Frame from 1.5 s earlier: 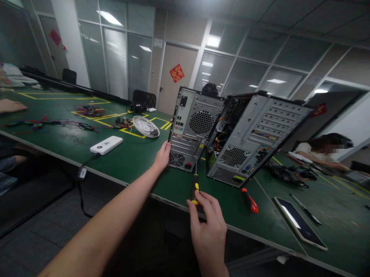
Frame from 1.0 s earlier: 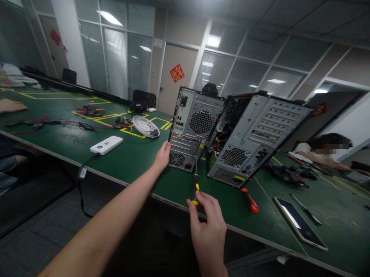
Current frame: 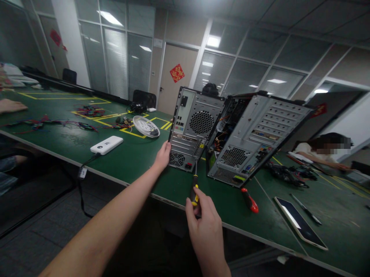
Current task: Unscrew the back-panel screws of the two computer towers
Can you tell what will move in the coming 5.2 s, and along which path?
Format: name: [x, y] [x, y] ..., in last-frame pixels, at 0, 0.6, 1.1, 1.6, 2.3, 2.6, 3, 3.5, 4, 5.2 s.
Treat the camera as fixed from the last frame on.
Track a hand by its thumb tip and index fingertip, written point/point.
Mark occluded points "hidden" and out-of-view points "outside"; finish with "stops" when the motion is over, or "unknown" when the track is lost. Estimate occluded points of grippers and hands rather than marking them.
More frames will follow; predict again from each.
black and yellow screwdriver: [195, 185] [199, 183] [198, 180] [198, 181] [199, 189] [201, 186] [200, 184] [199, 183] [197, 182] [200, 201]
left hand: [169, 142]/[173, 142] [169, 142]/[173, 142] [169, 141]/[173, 142] [169, 142]/[172, 142] [169, 142]/[172, 142] [169, 142]/[172, 142] [169, 142]/[172, 142] [169, 142]/[172, 142] [169, 142]/[173, 142] [152, 135]/[155, 135]
right hand: [191, 199]/[192, 188] [195, 187]/[199, 183] [195, 185]/[198, 183] [195, 185]/[197, 184] [198, 193]/[198, 189] [200, 193]/[201, 186] [199, 190]/[200, 184] [197, 188]/[199, 183] [195, 185]/[197, 184] [201, 206]/[199, 201]

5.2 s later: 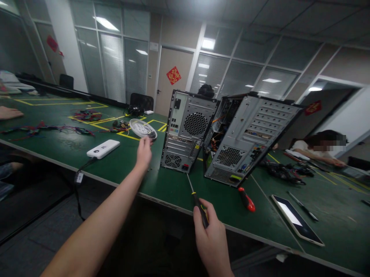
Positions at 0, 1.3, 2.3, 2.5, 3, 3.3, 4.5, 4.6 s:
black and yellow screwdriver: [197, 202] [201, 211] [191, 209] [191, 209] [187, 208] [179, 198] [168, 181] [166, 180]
small metal screw: hidden hidden [171, 177] [171, 178] [169, 174] [166, 166] [166, 156] [166, 155]
left hand: [148, 137]/[151, 138] [171, 174]/[169, 171] [171, 177]/[172, 175] [171, 177]/[172, 176] [170, 175]/[171, 171] [169, 168]/[165, 167] [168, 154]/[164, 155] [168, 154]/[164, 154]
right hand: [197, 206]/[196, 201] [203, 222]/[199, 210] [195, 223]/[192, 206] [194, 224]/[191, 207] [190, 222]/[189, 205] [181, 209]/[180, 196] [164, 189]/[167, 179] [163, 189]/[166, 178]

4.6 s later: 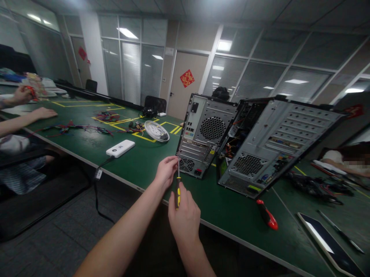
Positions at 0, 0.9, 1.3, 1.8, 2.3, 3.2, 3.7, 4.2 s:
left hand: [181, 158]/[177, 158] [181, 157]/[177, 157] [181, 157]/[176, 157] [181, 157]/[177, 157] [181, 157]/[177, 157] [180, 156]/[177, 157] [175, 148]/[175, 142] [179, 152]/[180, 149]
right hand: [175, 193]/[179, 183] [174, 192]/[178, 182] [174, 191]/[178, 181] [174, 189]/[177, 180] [173, 188]/[177, 179] [173, 187]/[176, 178] [172, 186]/[173, 177] [176, 186]/[176, 177]

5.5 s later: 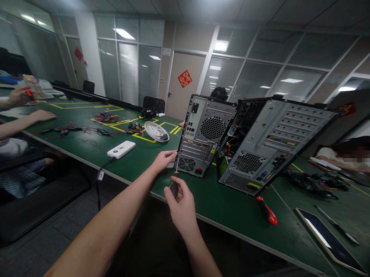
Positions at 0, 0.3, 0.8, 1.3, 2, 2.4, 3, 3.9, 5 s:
right hand: [166, 187]/[169, 178] [166, 185]/[176, 177] [167, 184]/[169, 186] [171, 184]/[171, 185] [167, 183]/[169, 185] [168, 183]/[169, 184] [171, 182]/[171, 183] [172, 186]/[175, 183] [177, 186]/[177, 184]

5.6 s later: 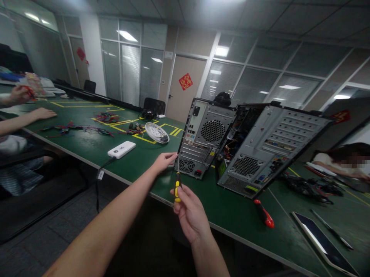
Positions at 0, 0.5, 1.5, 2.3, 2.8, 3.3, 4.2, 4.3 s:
left hand: [179, 155]/[180, 154] [179, 155]/[180, 154] [179, 155]/[180, 154] [178, 155]/[180, 157] [179, 156]/[180, 163] [181, 160]/[182, 161] stops
right hand: [177, 186]/[175, 184] [177, 186]/[174, 184] [169, 186]/[169, 184] [168, 184]/[169, 183] [171, 185]/[171, 183] [178, 187]/[177, 185] [178, 192]/[178, 189] [178, 192]/[179, 188]

